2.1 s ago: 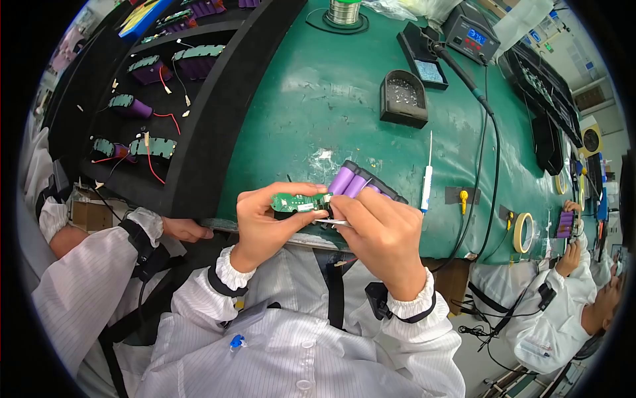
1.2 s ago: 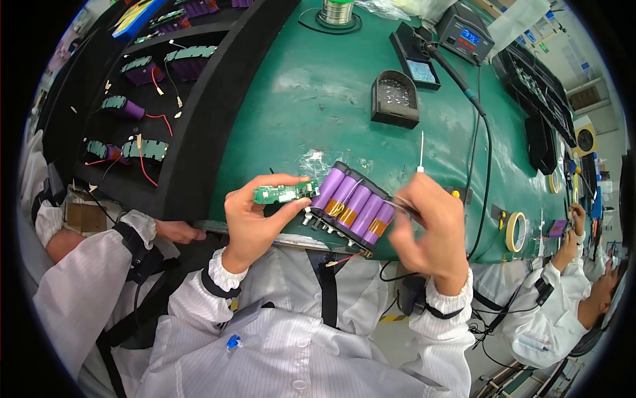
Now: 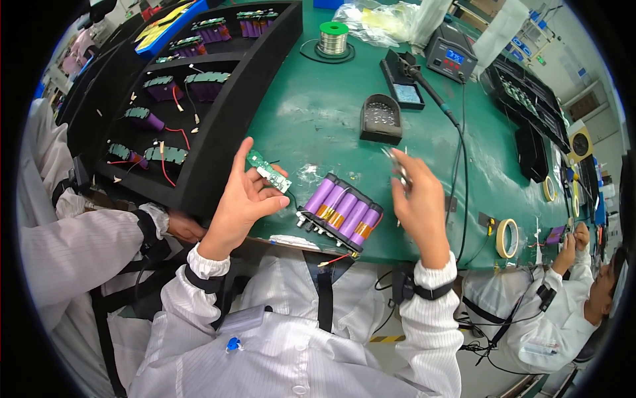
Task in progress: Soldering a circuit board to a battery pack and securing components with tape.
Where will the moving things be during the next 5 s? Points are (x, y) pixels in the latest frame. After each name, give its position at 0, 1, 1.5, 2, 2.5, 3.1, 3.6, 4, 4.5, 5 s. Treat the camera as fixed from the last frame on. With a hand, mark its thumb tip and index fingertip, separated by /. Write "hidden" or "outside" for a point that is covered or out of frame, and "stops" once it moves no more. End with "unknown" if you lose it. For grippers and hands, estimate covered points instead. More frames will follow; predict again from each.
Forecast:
small green circuit board: (268, 171) (276, 163) (275, 167) (277, 170) (279, 170) (281, 169) (280, 168) (281, 169) (286, 167) (286, 166)
metal tweezers: (396, 164) (372, 162) stops
soldering iron: (429, 90) (463, 106) (382, 215) (378, 217) (374, 218) (374, 219) (375, 217) (375, 218) (379, 221) (381, 220)
left hand: (284, 198)/(256, 142) (298, 196)/(262, 132) (294, 195)/(259, 137) (295, 197)/(261, 139) (298, 198)/(263, 139) (295, 199)/(264, 138) (298, 197)/(265, 139) (299, 198)/(267, 138) (304, 197)/(273, 137) (304, 195)/(273, 136)
right hand: (398, 180)/(397, 152) (445, 85)/(456, 90) (376, 212)/(381, 204) (371, 210)/(375, 208) (369, 215)/(375, 208) (368, 216)/(373, 206) (370, 212)/(374, 203) (368, 215)/(374, 205) (370, 217)/(377, 207) (373, 216)/(381, 206)

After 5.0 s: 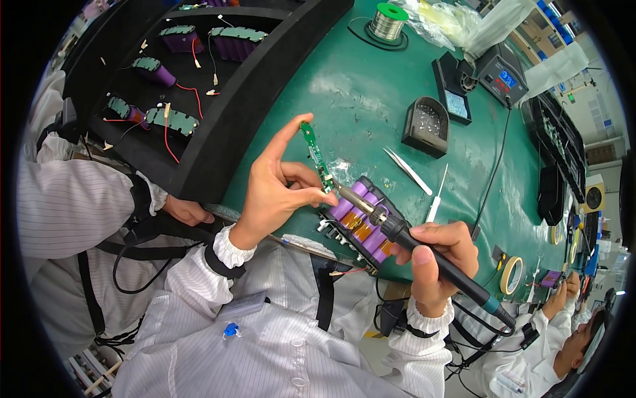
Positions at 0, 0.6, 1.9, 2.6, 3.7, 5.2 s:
small green circuit board: (316, 157) (286, 126) (298, 173) (343, 216) hidden (501, 228)
soldering iron: (417, 250) (476, 181) (485, 112) stops
left hand: (332, 196)/(306, 117) (312, 166)/(271, 84) (329, 254)/(280, 105) (351, 312)/(357, 158) (268, 188)/(270, 172) (262, 182)/(273, 168)
right hand: (414, 248)/(420, 234) (475, 180)/(481, 170) (463, 93)/(443, 86) (355, 246)/(376, 211) (515, 231)/(515, 234) (484, 251)/(507, 239)

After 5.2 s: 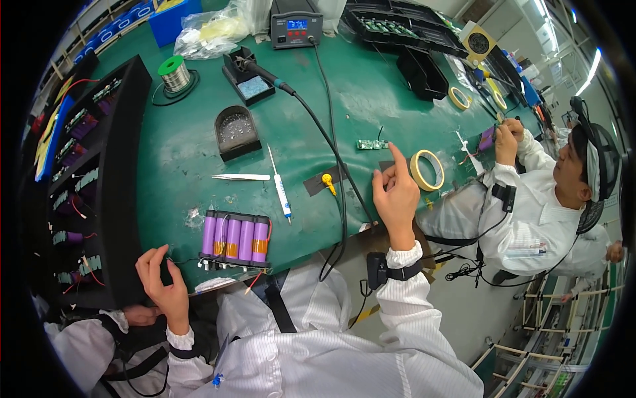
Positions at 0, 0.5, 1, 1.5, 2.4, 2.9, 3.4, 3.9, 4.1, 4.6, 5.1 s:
right hand: (378, 174)/(390, 147) (369, 172)/(372, 153) (363, 174)/(367, 155) stops

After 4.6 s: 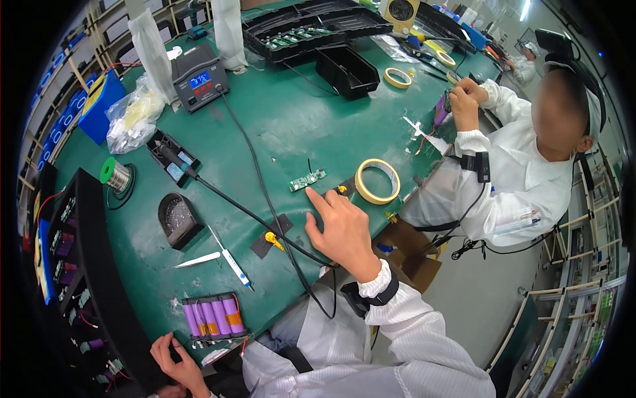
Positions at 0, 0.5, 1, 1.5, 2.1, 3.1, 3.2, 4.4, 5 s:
roll of yellow masking tape: (378, 181) (378, 181) (378, 181) (378, 181) (378, 181) (257, 318) (255, 318) (177, 301) (182, 298)
left hand: (172, 342)/(170, 337) (173, 342)/(170, 337) (174, 343)/(171, 338) (179, 340)/(174, 333) (191, 348)/(187, 350) (235, 371)/(206, 361) (238, 367)/(209, 358) (197, 335)/(191, 332) (190, 330)/(185, 325)
right hand: (311, 215)/(310, 191) (312, 214)/(311, 191) (313, 215)/(312, 195) (349, 226)/(341, 209) (253, 255)/(243, 246) (257, 363)/(250, 358) (253, 369)/(244, 365) (179, 330)/(172, 328) (182, 327)/(180, 324)

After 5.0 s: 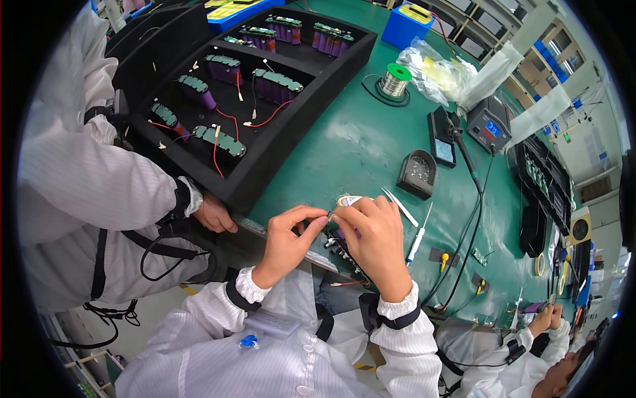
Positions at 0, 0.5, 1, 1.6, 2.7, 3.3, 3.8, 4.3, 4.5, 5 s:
roll of yellow masking tape: (351, 202) (352, 202) (351, 203) (357, 203) (330, 202) (344, 216) (348, 207) (340, 190) (326, 184) (324, 190)
left hand: (324, 222)/(324, 215) (327, 224)/(330, 217) (331, 224)/(331, 217) (329, 221)/(330, 224) (325, 224)/(324, 217) (327, 206)/(318, 198) (321, 208)/(326, 202) (324, 223)/(329, 218) (333, 227)/(337, 220) (331, 208)/(316, 197)
right hand: (339, 219)/(342, 215) (339, 219)/(341, 218) (340, 222)/(341, 216) (341, 223)/(337, 209) (335, 228)/(328, 194) (346, 245)/(348, 215) (357, 235)/(356, 220) (347, 221)/(345, 212) (345, 219)/(327, 202) (319, 226)/(322, 209)

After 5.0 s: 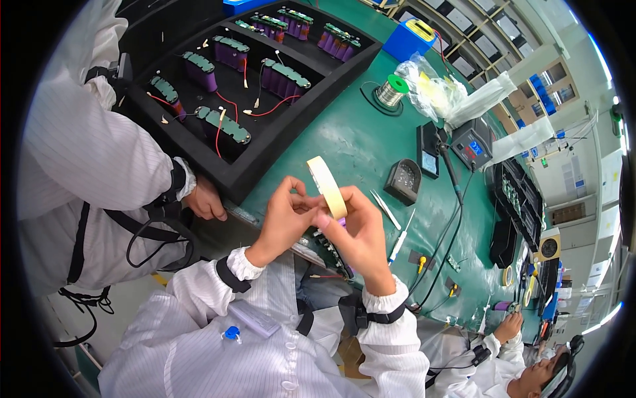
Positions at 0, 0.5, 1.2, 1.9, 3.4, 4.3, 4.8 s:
roll of yellow masking tape: (327, 187) (341, 209) (339, 206) (479, 290) (471, 301) stops
purple battery pack: (335, 249) (335, 249) (335, 249) (335, 249) (364, 239) (369, 240) (364, 234)
white screwdriver with blue tip: (400, 241) (400, 241) (400, 241) (400, 241) (400, 241) (446, 260) (384, 220)
left hand: (323, 205)/(309, 192) (313, 197)/(321, 190) (311, 208)/(311, 203) (278, 205)/(279, 202) (335, 228)/(344, 207) (346, 236)/(352, 216) (347, 231)/(356, 212)
right hand: (318, 220)/(320, 205) (359, 227)/(352, 217) (324, 228)/(328, 222) (472, 293)/(474, 290) (361, 264)/(375, 242) (429, 259)/(438, 246) (369, 223)/(378, 216)

